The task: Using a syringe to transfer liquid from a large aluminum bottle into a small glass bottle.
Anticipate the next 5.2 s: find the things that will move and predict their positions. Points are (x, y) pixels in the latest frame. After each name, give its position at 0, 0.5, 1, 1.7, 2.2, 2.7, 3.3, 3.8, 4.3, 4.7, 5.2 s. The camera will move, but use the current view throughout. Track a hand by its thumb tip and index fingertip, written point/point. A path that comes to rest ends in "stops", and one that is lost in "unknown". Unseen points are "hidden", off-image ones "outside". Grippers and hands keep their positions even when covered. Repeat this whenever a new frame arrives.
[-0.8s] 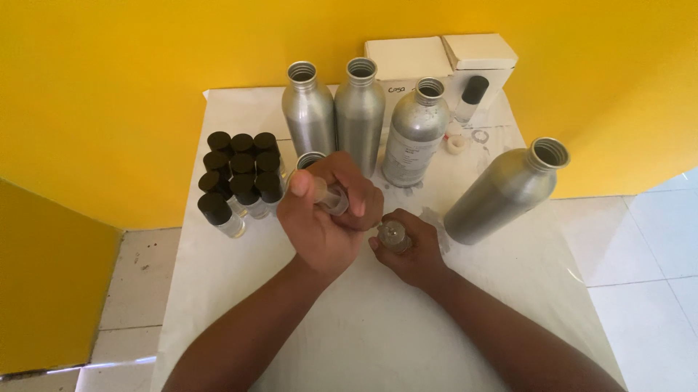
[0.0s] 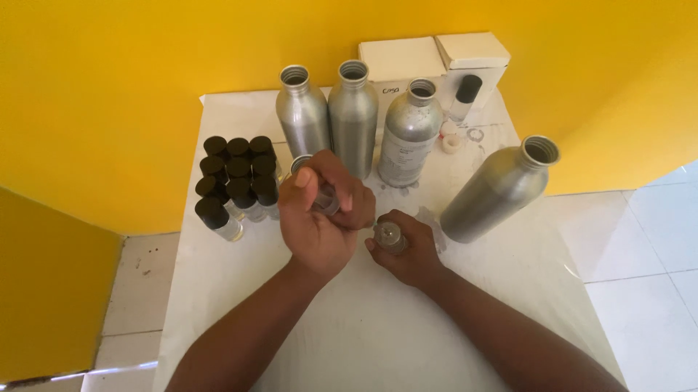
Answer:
clear plastic syringe: (325, 198) (293, 186) (205, 143) (290, 118) (282, 122) (279, 126) (156, 274) (310, 209) (326, 206) stops
small uncapped glass bottle: (389, 237) (389, 234) (391, 228) (393, 224) (391, 224) (392, 224) (395, 219) (392, 226) stops
left hand: (300, 165)/(342, 206) (242, 165)/(314, 177) (188, 140)/(193, 111) (276, 99)/(308, 93) (258, 105)/(289, 78) (253, 109)/(286, 72) outside/(170, 259) (275, 177)/(336, 217) (298, 173)/(350, 215) stops
right hand: (369, 237)/(379, 228) (368, 234)/(377, 230) (371, 235)/(380, 224) (371, 225)/(380, 221) (372, 224)/(382, 220) (372, 225)/(380, 222) (375, 226)/(383, 215) (371, 226)/(381, 221) stops

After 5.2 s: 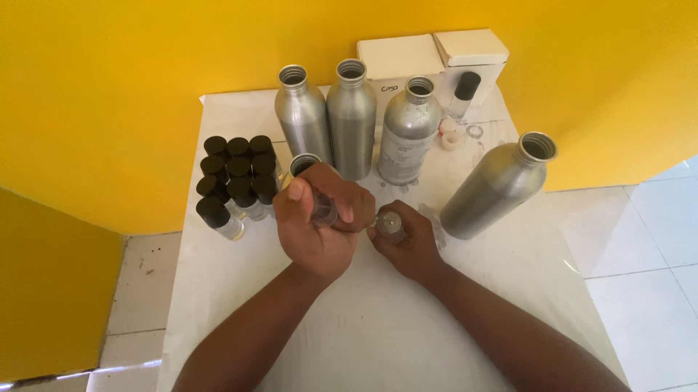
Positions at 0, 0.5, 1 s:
clear plastic syringe: (323, 210) (429, 302) (366, 255)
small uncapped glass bottle: (389, 226) (410, 203) (399, 212)
left hand: (295, 177)/(347, 219) (475, 353)/(465, 336) (398, 303)/(396, 294)
right hand: (371, 227)/(380, 221) (391, 211)/(401, 193) (389, 218)/(389, 196)

